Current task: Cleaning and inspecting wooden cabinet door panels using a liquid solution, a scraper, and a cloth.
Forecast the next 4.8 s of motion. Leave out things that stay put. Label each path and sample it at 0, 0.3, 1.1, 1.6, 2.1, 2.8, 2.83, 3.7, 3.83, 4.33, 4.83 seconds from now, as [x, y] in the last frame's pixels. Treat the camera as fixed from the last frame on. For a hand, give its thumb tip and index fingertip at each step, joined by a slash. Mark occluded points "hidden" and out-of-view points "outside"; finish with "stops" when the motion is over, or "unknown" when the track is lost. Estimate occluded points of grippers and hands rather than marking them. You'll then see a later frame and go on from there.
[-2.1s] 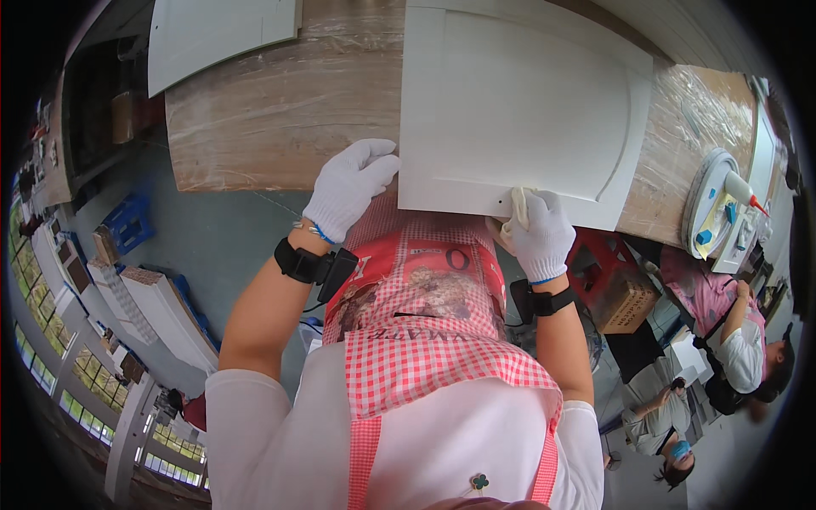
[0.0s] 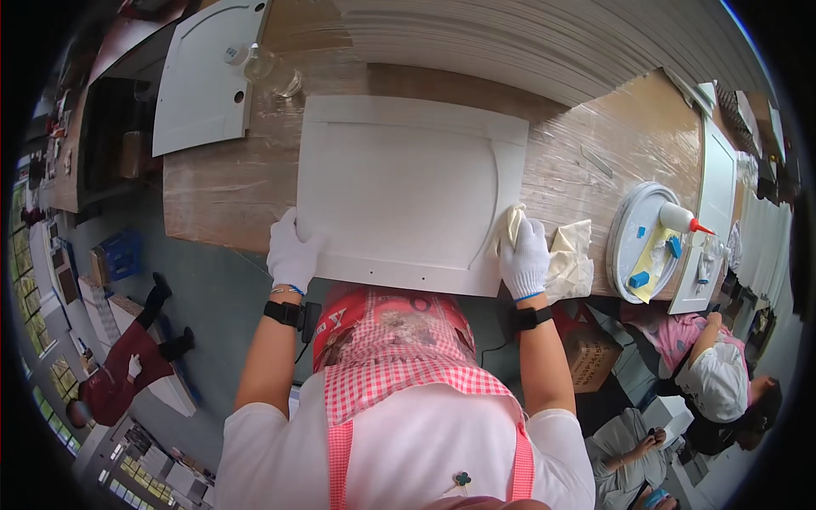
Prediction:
cream wiping cloth: [513, 224] [547, 242] [543, 249] [542, 241] [534, 252] [507, 214] [507, 219] [506, 231] [505, 188] [498, 250] [462, 294]
clear plastic bottle: [268, 70] [268, 70] [511, 264] [515, 237] [270, 75] [282, 72] stops
left hand: [327, 234]/[297, 207] [294, 115]/[255, 104] [511, 250]/[516, 247] [502, 208]/[517, 215] [296, 71]/[258, 70] [332, 236]/[305, 205] [331, 236]/[304, 205] [332, 237]/[305, 205] [332, 233]/[307, 201] [332, 233]/[312, 198] [332, 233]/[315, 195]
right hand: [512, 234]/[523, 213] [544, 248]/[555, 226] [549, 248]/[550, 222] [545, 246]/[546, 219] [539, 245]/[548, 225] [509, 194]/[505, 181] [509, 202]/[505, 189] [510, 208]/[504, 198] [512, 173]/[507, 165] [505, 240]/[505, 231] [478, 279]/[482, 272]

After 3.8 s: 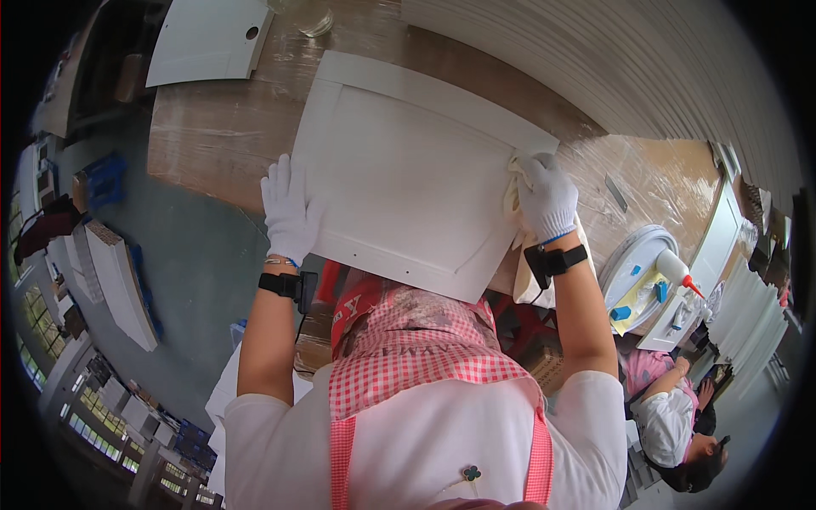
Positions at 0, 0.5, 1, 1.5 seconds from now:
cream wiping cloth: [514, 189] [491, 249] [446, 286] [472, 266]
right hand: [524, 175]/[521, 165] [501, 240]/[503, 231] [465, 273]/[470, 268] [491, 244]/[498, 240]

